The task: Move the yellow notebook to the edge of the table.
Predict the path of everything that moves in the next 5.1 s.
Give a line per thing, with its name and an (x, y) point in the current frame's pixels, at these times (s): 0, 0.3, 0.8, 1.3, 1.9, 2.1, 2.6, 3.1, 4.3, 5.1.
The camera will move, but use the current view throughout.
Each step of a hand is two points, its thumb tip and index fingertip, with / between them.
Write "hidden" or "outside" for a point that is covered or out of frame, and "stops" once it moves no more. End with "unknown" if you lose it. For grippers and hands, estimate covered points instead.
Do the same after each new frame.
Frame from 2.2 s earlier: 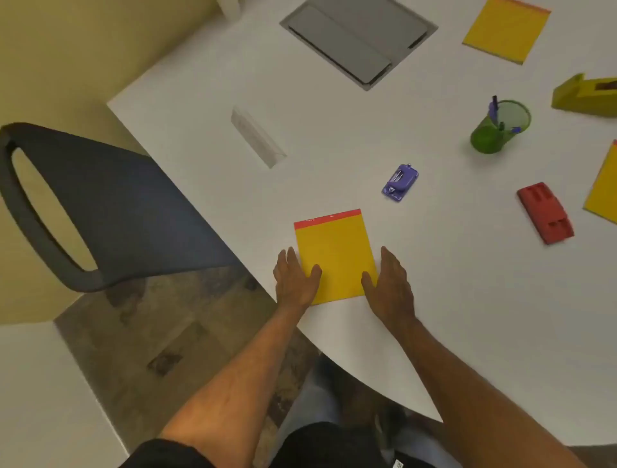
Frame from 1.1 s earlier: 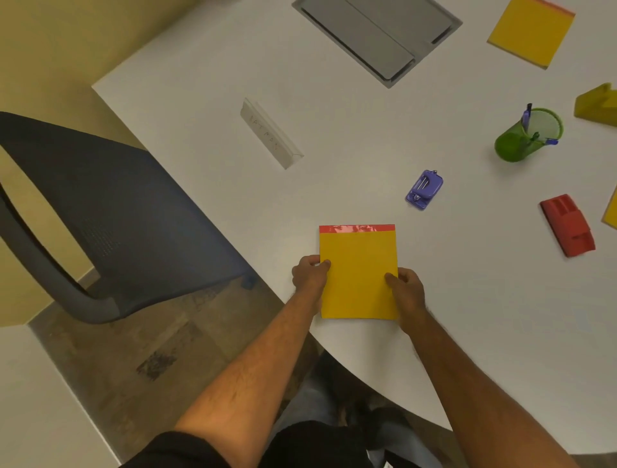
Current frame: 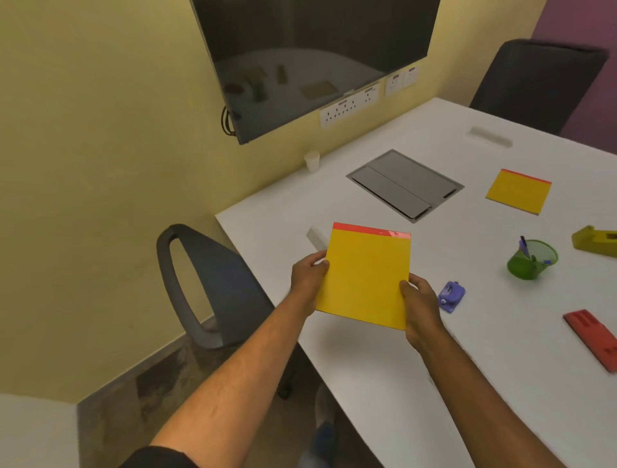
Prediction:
yellow notebook with red binding: (365, 276) (343, 227) (332, 197) (353, 175) (359, 165) (358, 162) (356, 160) (352, 160) (350, 155) (350, 155)
left hand: (325, 262)/(329, 253) (304, 215)/(309, 216) (302, 194)/(303, 194) (326, 168)/(328, 167) (341, 163)/(340, 160) (345, 162)/(341, 160) (344, 163)/(341, 156) (343, 168)/(342, 164) (409, 208)/(405, 199) (567, 339)/(546, 312)
right hand: (405, 281)/(404, 274) (370, 225)/(372, 222) (345, 193)/(348, 190) (363, 173)/(367, 169) (367, 163)/(372, 160) (365, 160)/(370, 156) (366, 164)/(365, 163) (358, 167)/(359, 161) (428, 222)/(436, 215) outside

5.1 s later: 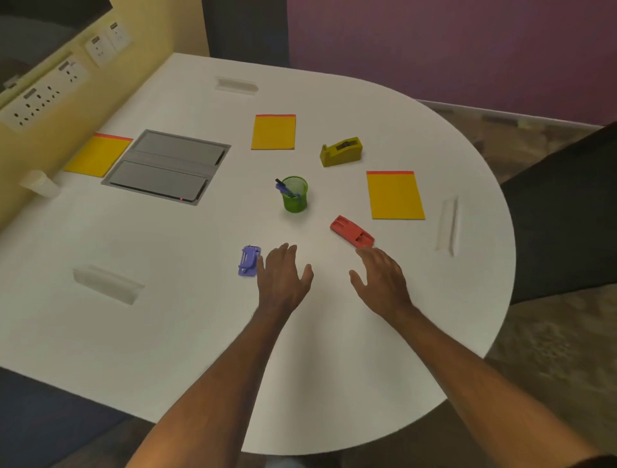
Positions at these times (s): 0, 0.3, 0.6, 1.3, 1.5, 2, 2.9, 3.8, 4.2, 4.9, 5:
yellow notebook with red binding: (395, 195) (395, 195) (395, 195) (399, 194) (396, 196) (395, 199) (403, 193) (329, 312) (224, 349) (121, 277) (116, 261)
left hand: (306, 265)/(291, 249) (338, 257)/(323, 239) (375, 237)/(358, 223) (399, 191)/(381, 184) (395, 191)/(376, 185) (387, 192)/(375, 199) (385, 194)/(386, 188) (290, 333)/(289, 322) (164, 383)/(167, 368) (62, 292)/(64, 282) (59, 274)/(64, 263)
right hand: (354, 272)/(361, 253) (399, 262)/(406, 243) (432, 232)/(436, 216) (419, 193)/(426, 179) (414, 195)/(424, 184) (416, 196)/(420, 191) (429, 198)/(428, 187) (369, 322)/(365, 300) (264, 347)/(263, 328) (159, 275)/(158, 258) (150, 260)/(150, 243)

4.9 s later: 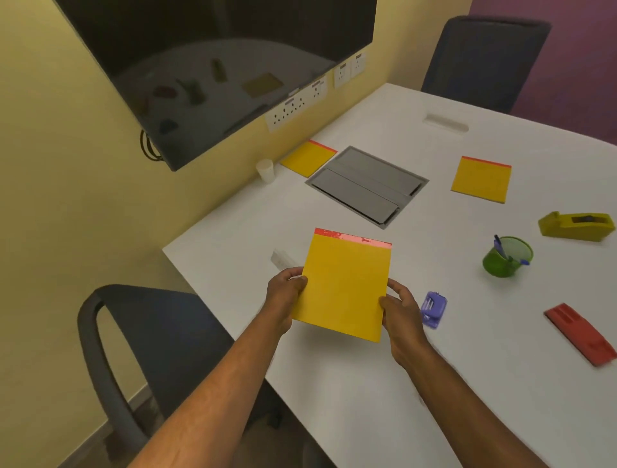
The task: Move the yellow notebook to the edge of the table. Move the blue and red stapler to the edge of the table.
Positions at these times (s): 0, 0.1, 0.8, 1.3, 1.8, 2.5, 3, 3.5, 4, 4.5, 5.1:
yellow notebook with red binding: (344, 284) (340, 267) (323, 190) (320, 173) (315, 163) (307, 161) stops
left hand: (303, 279)/(308, 272) (301, 261)/(306, 253) (292, 182)/(297, 182) (294, 173)/(296, 173) (299, 169)/(299, 167) (294, 168)/(290, 170) (295, 170)/(290, 171) (295, 173)/(298, 167) (308, 167)/(301, 162) (337, 194)/(330, 185) (427, 317)/(418, 295)
right hand: (382, 299)/(385, 281) (375, 280)/(378, 262) (341, 191)/(346, 181) (334, 176)/(340, 168) (325, 165)/(332, 158) (316, 170)/(316, 163) (314, 171)/(320, 166) (313, 172)/(318, 168) (322, 168)/(329, 157) (358, 208)/(369, 195) (460, 334)/(476, 311)

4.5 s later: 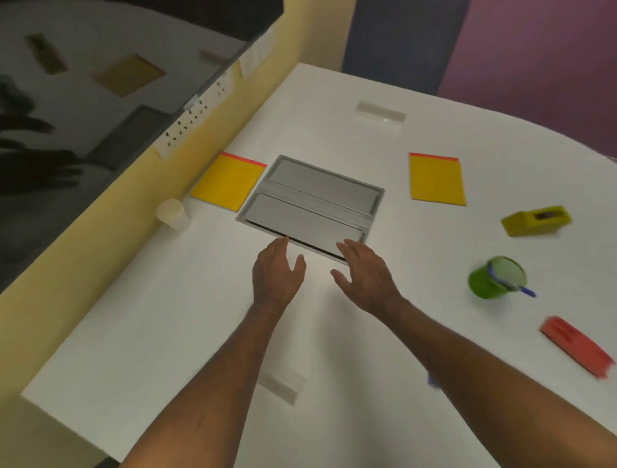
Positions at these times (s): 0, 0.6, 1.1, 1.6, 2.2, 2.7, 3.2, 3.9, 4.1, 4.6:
small blue stapler: (433, 380) (433, 380) (433, 380) (433, 380) (433, 380) (445, 359) (458, 363) (357, 352) (293, 330) (209, 271)
red stapler: (577, 346) (577, 346) (577, 346) (577, 346) (577, 346) (571, 341) (568, 346) (420, 343) (363, 324) (270, 268)
left hand: (301, 257)/(285, 240) (504, 465)/(476, 423) outside outside/(560, 441) (494, 387)/(456, 352) (464, 380)/(441, 356) (462, 380)/(456, 380) (357, 360)/(347, 364) (298, 338)/(286, 341) (218, 279)/(207, 281)
right hand: (335, 273)/(343, 248) outside/(548, 422) outside outside (606, 383)/outside (588, 364)/(597, 340) (587, 370)/(593, 346) (429, 371)/(438, 341) (368, 348)/(377, 316) (272, 288)/(277, 260)

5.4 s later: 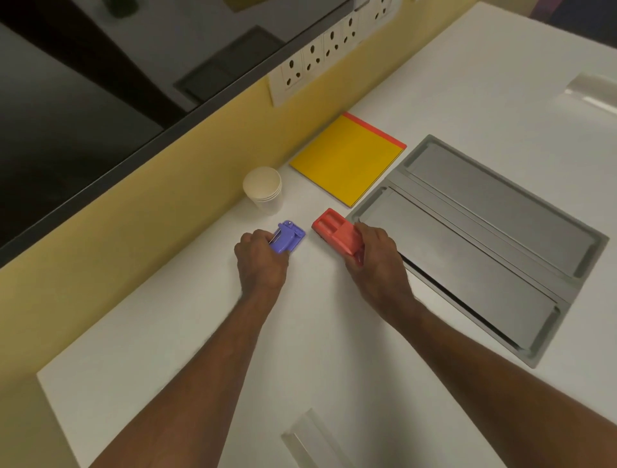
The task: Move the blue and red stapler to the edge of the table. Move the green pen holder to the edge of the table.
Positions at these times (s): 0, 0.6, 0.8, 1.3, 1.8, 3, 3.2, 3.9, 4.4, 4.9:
red stapler: (338, 234) (307, 195) stops
left hand: (283, 249)/(273, 243) (281, 251)/(272, 237) (282, 250)/(272, 235) (283, 250)/(274, 235) (287, 254)/(271, 235) outside outside outside outside outside
right hand: (341, 255)/(358, 226) (307, 213)/(322, 190) (318, 220)/(327, 193) (317, 215)/(323, 189) (349, 249)/(355, 222) outside outside outside outside outside

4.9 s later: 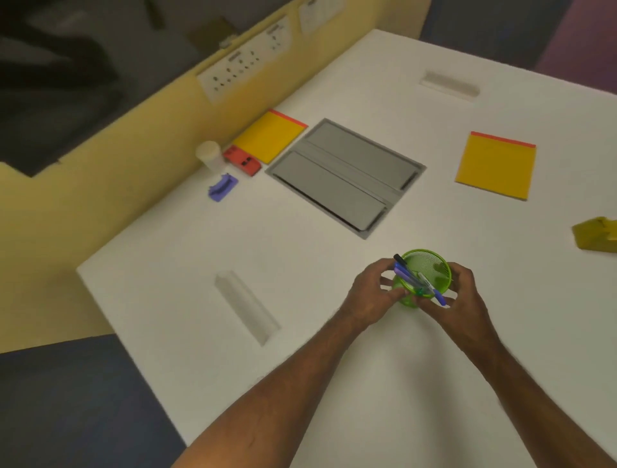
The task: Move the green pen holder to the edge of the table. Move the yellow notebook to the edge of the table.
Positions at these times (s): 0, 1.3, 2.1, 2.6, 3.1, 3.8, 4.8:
green pen holder with pens: (421, 277) (256, 184) (252, 177) (251, 179) (251, 179) (251, 179) hidden
left hand: (404, 293)/(400, 266) (242, 194)/(239, 184) (243, 211)/(233, 199) (253, 218)/(247, 209) (331, 280)/(326, 263) outside unknown
right hand: (413, 301)/(439, 268) (240, 190)/(257, 166) (239, 185)/(251, 159) (280, 220)/(299, 194) (382, 323)/(408, 299) outside unknown

